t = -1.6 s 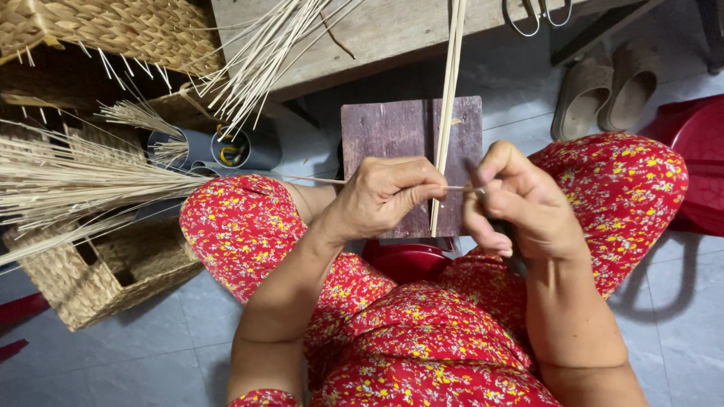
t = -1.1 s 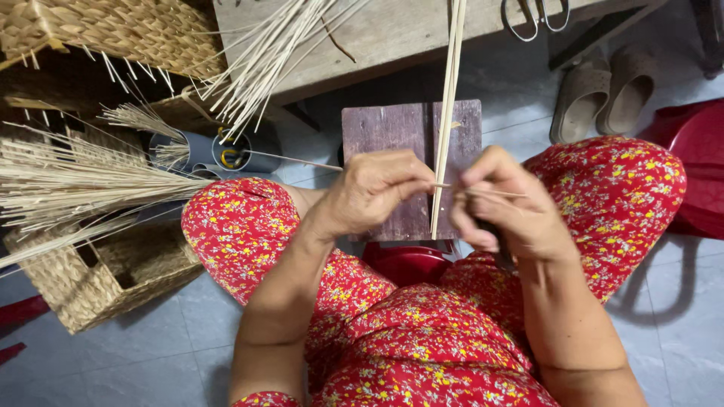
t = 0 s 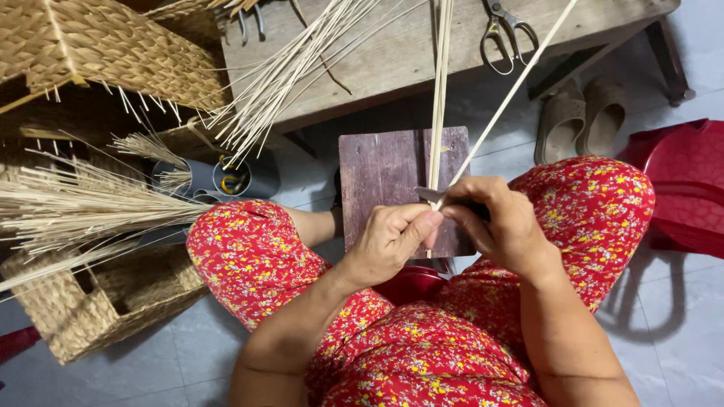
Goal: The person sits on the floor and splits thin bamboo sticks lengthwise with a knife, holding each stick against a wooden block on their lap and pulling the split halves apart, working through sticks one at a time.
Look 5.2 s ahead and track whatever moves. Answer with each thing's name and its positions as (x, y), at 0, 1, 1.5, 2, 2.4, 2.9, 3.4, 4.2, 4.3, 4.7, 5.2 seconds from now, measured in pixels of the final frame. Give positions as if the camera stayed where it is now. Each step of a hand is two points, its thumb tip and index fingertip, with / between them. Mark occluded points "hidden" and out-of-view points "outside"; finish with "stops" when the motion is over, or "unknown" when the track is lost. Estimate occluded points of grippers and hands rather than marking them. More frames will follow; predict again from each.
black-handled knife: (452, 202) (470, 174) (477, 163) (471, 171) (490, 165) (476, 186) (469, 180) (468, 187) (467, 188) (470, 186) (471, 194)
thin bamboo stick: (481, 138) (457, 169) (453, 179) (447, 184) (466, 179) (458, 180) (450, 186) (447, 188) (449, 189) (460, 185) (460, 199)
left hand: (437, 216)/(433, 239) (441, 201)/(449, 215) (409, 244)/(412, 258) (398, 258)/(407, 272) (417, 241)/(438, 243) (416, 220)/(438, 232) (422, 222)/(439, 235) (407, 226)/(426, 241) (408, 226)/(426, 242) (417, 225)/(434, 234) (426, 233)/(440, 238)
right hand: (448, 210)/(462, 187) (461, 178)/(481, 147) (471, 168)/(501, 120) (461, 174)/(497, 108) (482, 164)/(484, 141) (470, 180)/(469, 162) (465, 181)/(459, 164) (462, 186)/(452, 169) (462, 188)/(451, 174) (468, 185)/(461, 164) (464, 197)/(454, 164)

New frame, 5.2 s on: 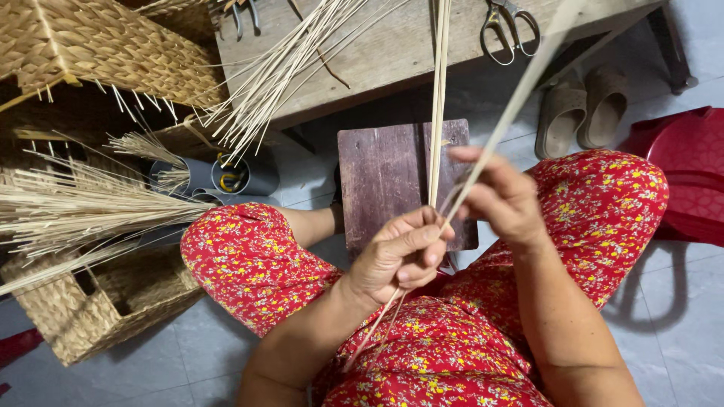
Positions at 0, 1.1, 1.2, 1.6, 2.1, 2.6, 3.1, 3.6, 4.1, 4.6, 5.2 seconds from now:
black-handled knife: (473, 187) (473, 208) (477, 205) (472, 213) (466, 222) (459, 226) (456, 222) (505, 194) (576, 174) (424, 213) (453, 185)
thin bamboo stick: (463, 192) (460, 155) (461, 160) (463, 161) (456, 176) (448, 187) (438, 196) (395, 251) (339, 241) (391, 166) (437, 144)
thin bamboo strip: hidden hidden hidden hidden hidden hidden hidden hidden hidden (373, 147) (385, 134)
left hand: (429, 227)/(443, 232) (414, 206)/(411, 200) (413, 211)/(410, 204) (411, 219)/(416, 203) (425, 213)/(434, 196) (422, 225)/(432, 202) (412, 228)/(425, 239) (373, 267)/(382, 281) (334, 254)/(346, 260) (378, 142)/(387, 138) (391, 134)/(390, 124)
right hand: (466, 190)/(456, 157) (453, 187)/(438, 150) (461, 180)/(451, 147) (458, 190)/(445, 167) (454, 204)/(436, 174) (449, 206)/(432, 194) (440, 207)/(425, 186) (500, 167)/(483, 151) (608, 114)/(593, 100) (400, 193)/(397, 193) (437, 159)/(430, 157)

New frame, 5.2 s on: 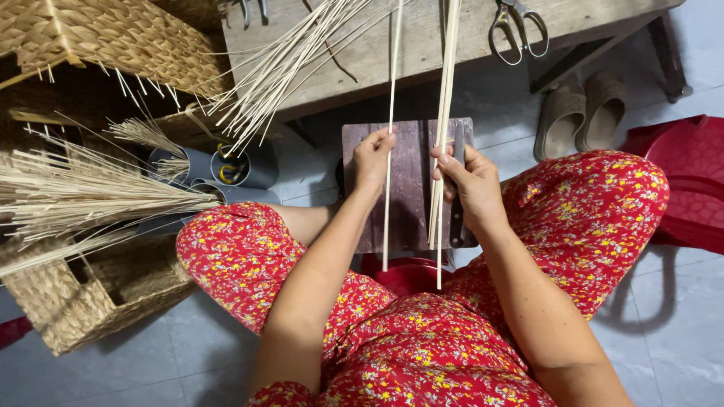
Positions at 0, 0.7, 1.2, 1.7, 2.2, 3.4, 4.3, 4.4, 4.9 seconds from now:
black-handled knife: (458, 183) (463, 181) (478, 216) (498, 261) (478, 246) (473, 250) (470, 240) (472, 241) (478, 229)
thin bamboo stick: (445, 141) (444, 165) (433, 282) (460, 194) (452, 193) stops
left hand: (396, 131)/(396, 121) (469, 287)/(503, 278) (523, 357)/(606, 402) (454, 202)/(478, 185) (447, 205)/(457, 182) (439, 208)/(456, 187) (440, 201)/(448, 188) (440, 203)/(444, 190) (436, 205)/(437, 194)
right hand: (444, 157)/(436, 155) (446, 158)/(432, 158) (434, 275)/(414, 268) (505, 248)/(506, 195) (490, 238)/(485, 181) (485, 238)/(480, 187) (481, 221)/(474, 184) (481, 220)/(473, 183) (488, 208)/(481, 182)

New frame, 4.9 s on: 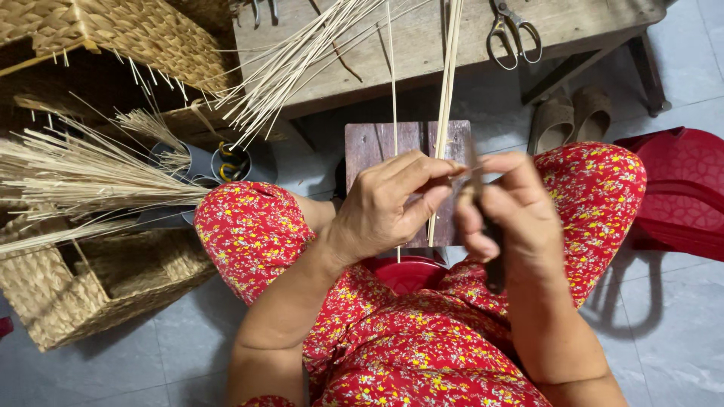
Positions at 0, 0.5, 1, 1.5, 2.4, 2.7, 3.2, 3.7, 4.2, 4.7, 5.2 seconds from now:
black-handled knife: (483, 209) (473, 211) (499, 194) (437, 254) (508, 147) (530, 130) (524, 145) (512, 151) (493, 157) (522, 161) (562, 153)
thin bamboo stick: (455, 176) (457, 178) (472, 165) (432, 259) (372, 260) (328, 235) (208, 57) (277, 47) (275, 52) (426, 127) (273, 70)
thin bamboo sliver: hidden hidden hidden hidden hidden (343, 243) (214, 56) (278, 53) hidden hidden hidden
left hand: (444, 186)/(446, 173) (446, 183)/(446, 175) (454, 175)/(453, 141) (447, 295)/(478, 305) outside outside/(124, 382) (118, 110)/(110, 96) (198, 87)/(187, 86) (193, 96)/(194, 87) (231, 118)/(234, 108) (195, 119)/(192, 107)
right hand: (492, 188)/(486, 165) (481, 189)/(468, 171) (512, 170)/(507, 154) (449, 266)/(442, 249) (508, 121)/(512, 110) (537, 115)/(543, 104) (529, 120)/(533, 107) (512, 125)/(514, 112) (493, 133)/(484, 116) (532, 127)/(518, 127) (585, 123)/(567, 112)

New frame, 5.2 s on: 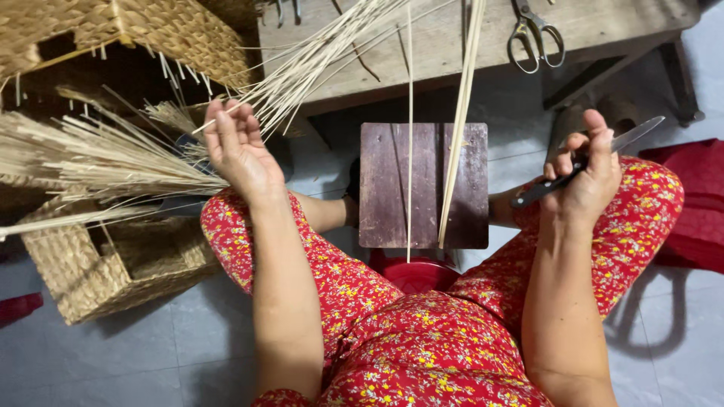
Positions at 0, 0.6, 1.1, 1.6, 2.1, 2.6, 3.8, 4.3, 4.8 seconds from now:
black-handled knife: (586, 162) (555, 163) (514, 190) (486, 180) (455, 191) hidden (504, 271) (502, 273) (500, 277)
thin bamboo stick: (294, 68) (303, 48) hidden hidden hidden hidden hidden hidden hidden
thin bamboo strip: (411, 130) (411, 130) (411, 130) (431, 169) (461, 165) (453, 188) (399, 199) (395, 203) (384, 203)
left hand: (217, 114)/(215, 102) (232, 88)/(234, 82) (359, 111)/(355, 103) (427, 174)/(431, 172) (428, 168)/(435, 146) (451, 189)/(462, 176) (472, 235)/(472, 223) (468, 237)/(471, 226) (467, 238)/(467, 228)
right hand: (613, 131)/(594, 119) (564, 131)/(549, 125) (545, 139)/(516, 134) (476, 157)/(470, 143) (437, 186)/(428, 182) (452, 220)/(428, 206) (523, 261)/(487, 236) (523, 265)/(491, 245) (517, 264)/(490, 244)

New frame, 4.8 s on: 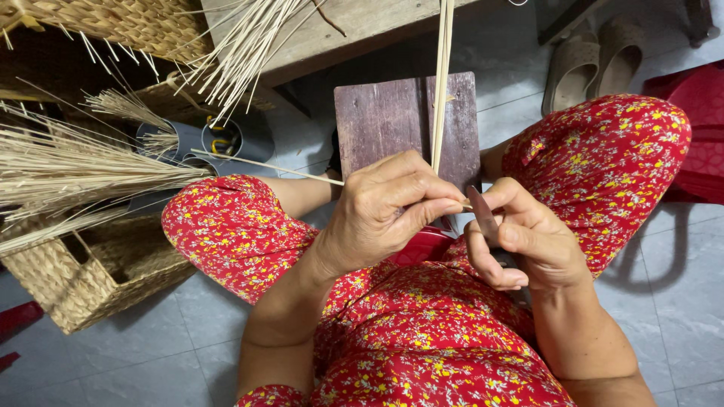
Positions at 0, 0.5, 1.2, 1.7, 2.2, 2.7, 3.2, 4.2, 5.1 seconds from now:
black-handled knife: (496, 242) (494, 242) (486, 234) (481, 235) (480, 230) (480, 224) (531, 242) (466, 210) (495, 238)
thin bamboo strip: (345, 184) (338, 186) (342, 189) (341, 192) (341, 194) (345, 192) (429, 198) (495, 152) (483, 173)
left hand: (455, 205)/(455, 194) (454, 206)/(452, 198) (453, 201)/(456, 192) (450, 209)/(447, 206) (440, 204)/(438, 199) (429, 198)/(429, 196) (435, 207)/(435, 190) (446, 225)/(442, 231) (466, 211)/(484, 179)
right hand: (513, 226)/(483, 206) (504, 227)/(482, 209) (495, 219)/(477, 200) (487, 220)/(469, 204) (490, 217)/(470, 201) (491, 212)/(474, 195) (550, 229)/(545, 215) (462, 214)/(483, 190) (487, 251)/(502, 222)

